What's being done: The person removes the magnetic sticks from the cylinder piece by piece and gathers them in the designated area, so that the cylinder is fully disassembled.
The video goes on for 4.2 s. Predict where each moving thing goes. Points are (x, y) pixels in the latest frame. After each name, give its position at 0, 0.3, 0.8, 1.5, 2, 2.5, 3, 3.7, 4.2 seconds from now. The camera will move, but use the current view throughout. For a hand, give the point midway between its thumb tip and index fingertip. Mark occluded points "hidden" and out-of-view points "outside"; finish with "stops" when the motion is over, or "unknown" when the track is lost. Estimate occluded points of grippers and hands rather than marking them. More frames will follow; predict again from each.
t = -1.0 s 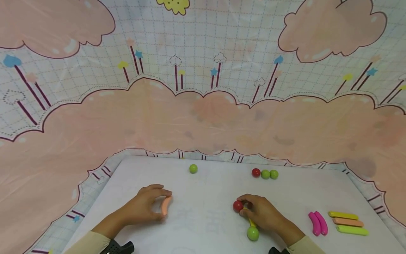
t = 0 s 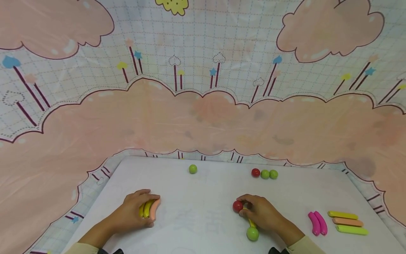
left hand: (154, 210) (155, 210) (154, 210) (184, 207) (208, 210) (221, 207) (234, 207) (235, 207) (229, 202)
right hand: (233, 207) (233, 208) (234, 207) (233, 207) (238, 205) (242, 214) stops

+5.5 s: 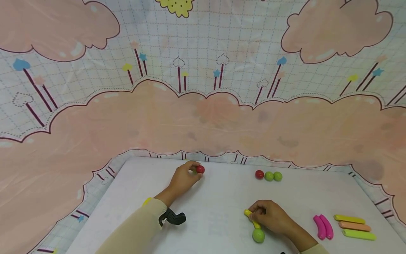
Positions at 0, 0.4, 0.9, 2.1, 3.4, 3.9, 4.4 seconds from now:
red magnetic ball: (200, 169) (192, 166) (185, 166) stops
green magnetic ball: (258, 236) (258, 236) (258, 236) (254, 234) (250, 232) (244, 231) (228, 210)
left hand: (197, 170) (189, 166) (182, 166) (189, 167) (248, 233) (242, 231) (226, 211)

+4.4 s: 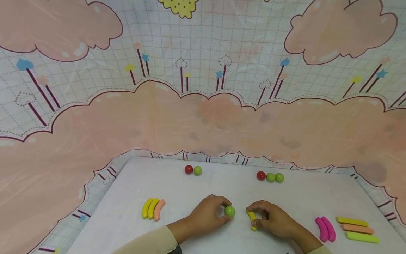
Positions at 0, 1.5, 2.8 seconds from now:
green magnetic ball: (230, 212) (194, 174) hidden
left hand: (227, 212) (191, 175) unknown

